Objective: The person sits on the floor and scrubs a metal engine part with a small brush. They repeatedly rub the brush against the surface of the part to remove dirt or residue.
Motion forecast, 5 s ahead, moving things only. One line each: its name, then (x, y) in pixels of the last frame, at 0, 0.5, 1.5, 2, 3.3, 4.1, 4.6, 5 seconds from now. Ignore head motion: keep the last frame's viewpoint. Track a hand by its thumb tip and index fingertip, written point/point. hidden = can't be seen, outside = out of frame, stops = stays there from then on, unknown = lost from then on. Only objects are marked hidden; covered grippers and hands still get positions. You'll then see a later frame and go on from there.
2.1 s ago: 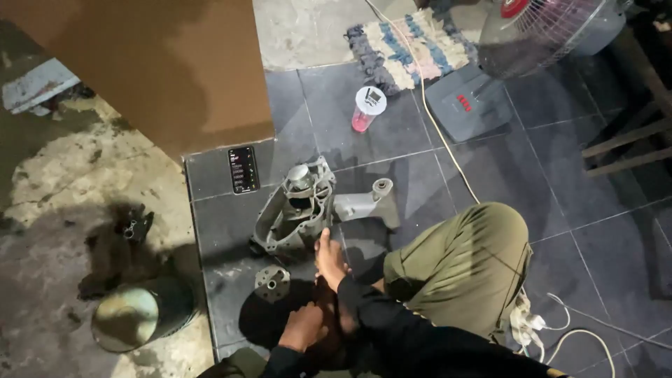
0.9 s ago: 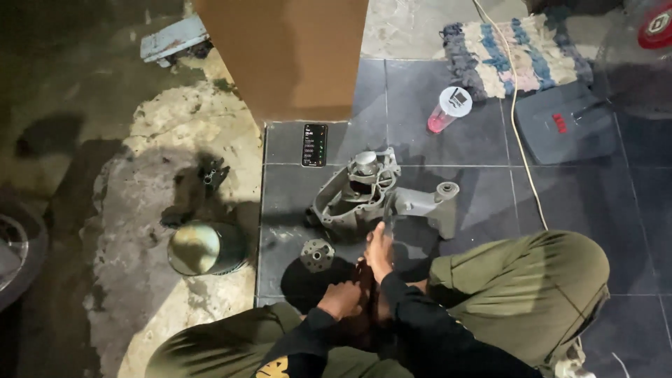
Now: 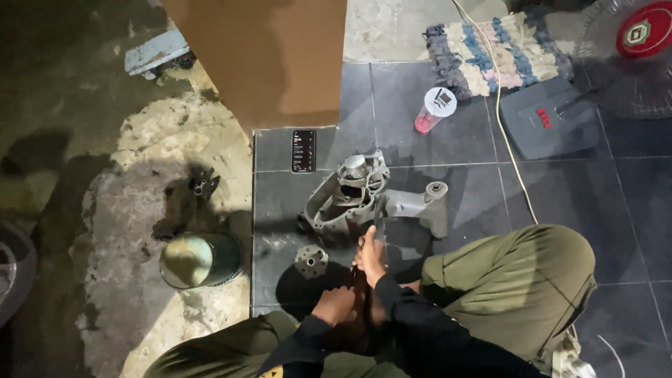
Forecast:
small thin grey brush: (375, 220) (375, 217) (376, 216) (377, 224) (374, 227) (373, 213) stops
right hand: (372, 225)/(362, 247) (374, 221)/(362, 243) (375, 220)/(362, 240) (374, 228)/(361, 248) (372, 231)/(357, 253) (375, 214)/(363, 233) (376, 207)/(366, 224) (376, 211)/(364, 229)

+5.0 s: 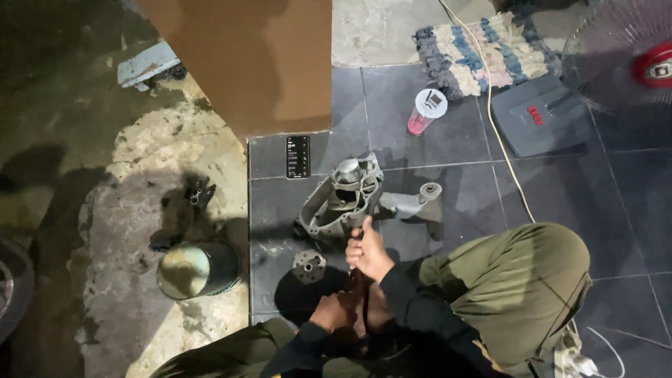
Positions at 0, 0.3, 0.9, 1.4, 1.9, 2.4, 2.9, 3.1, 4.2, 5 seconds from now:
left hand: (355, 312)/(354, 298) (356, 308)/(355, 299) (352, 311)/(361, 285) (357, 307)/(349, 310) stops
right hand: (370, 214)/(358, 233) (367, 218)/(355, 237) (379, 200)/(364, 216) (377, 218)/(364, 237) (365, 230)/(365, 254) (370, 222)/(370, 246) (373, 215)/(372, 240) (368, 229)/(364, 253) (376, 213)/(376, 239) (373, 225)/(369, 253)

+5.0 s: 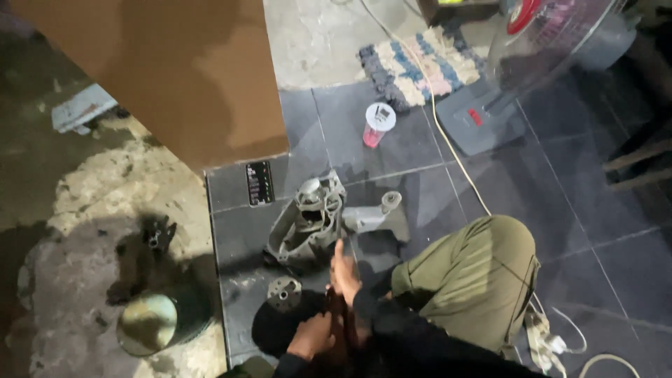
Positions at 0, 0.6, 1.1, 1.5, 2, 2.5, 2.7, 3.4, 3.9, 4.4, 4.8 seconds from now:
right hand: (340, 239)/(339, 268) (340, 227)/(340, 254) (339, 241)/(341, 269) (337, 239)/(340, 267) (340, 233)/(339, 260) (338, 244)/(338, 270) (338, 248)/(338, 274) (336, 249)/(339, 272) (338, 228)/(339, 254) (336, 245)/(339, 272) (337, 245)/(338, 271)

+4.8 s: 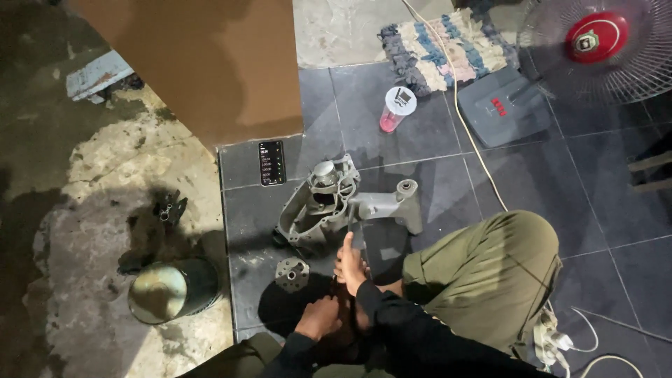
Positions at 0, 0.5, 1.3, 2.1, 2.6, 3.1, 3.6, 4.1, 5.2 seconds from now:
small thin grey brush: (351, 228) (352, 219) (351, 230) (351, 226) (352, 221) (352, 229) (353, 218) (354, 245) (386, 205)
right hand: (350, 232)/(349, 258) (350, 223)/(349, 249) (349, 235)/(350, 261) (349, 229)/(347, 256) (352, 225)/(346, 252) (353, 232)/(348, 258) (352, 221)/(346, 249) (356, 252)/(347, 260) (396, 215)/(395, 209)

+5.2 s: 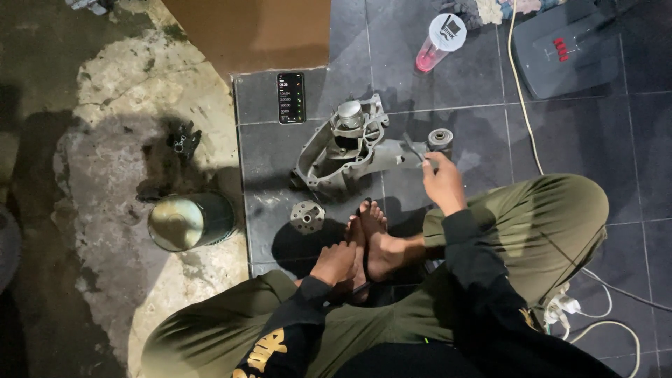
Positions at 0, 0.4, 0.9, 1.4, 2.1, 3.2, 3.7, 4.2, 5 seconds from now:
small thin grey brush: (417, 152) (395, 157) (376, 167) (387, 155) (384, 161) (383, 159) (378, 166) (380, 166) (375, 182)
left hand: (354, 265)/(349, 253) (357, 261)/(350, 253) (353, 262)/(363, 241) (346, 262)/(345, 257) (348, 270)/(344, 258) (353, 269)/(350, 259) (346, 274)/(345, 254) stops
right hand: (427, 164)/(427, 157) (395, 167)/(387, 173) (379, 169)/(368, 180) (386, 157)/(375, 165) (389, 163)/(375, 170) (388, 159)/(376, 166) (383, 164)/(373, 173) (381, 169)/(375, 187) (376, 184)/(371, 203)

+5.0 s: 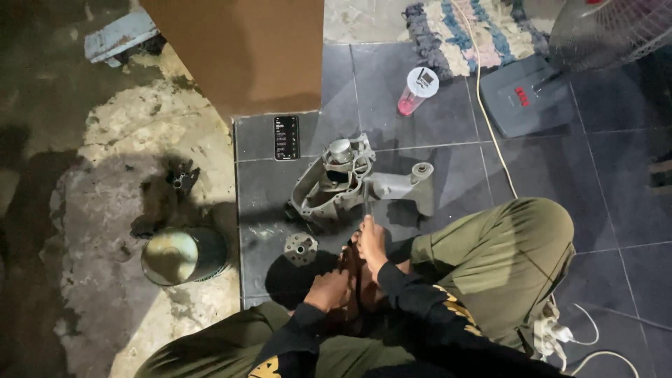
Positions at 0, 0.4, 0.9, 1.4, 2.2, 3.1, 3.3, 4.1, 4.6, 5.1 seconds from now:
small thin grey brush: (368, 210) (368, 206) (368, 200) (368, 204) (368, 199) (371, 191) (372, 206) (372, 205) (371, 197) (371, 193)
right hand: (368, 212)/(364, 230) (371, 211)/(365, 230) (371, 204)/(367, 227) (369, 209)/(366, 228) (371, 202)/(366, 222) (372, 195)/(372, 213) (374, 211)/(367, 233) (374, 210)/(372, 230) (373, 202)/(370, 222) (372, 199)/(372, 217)

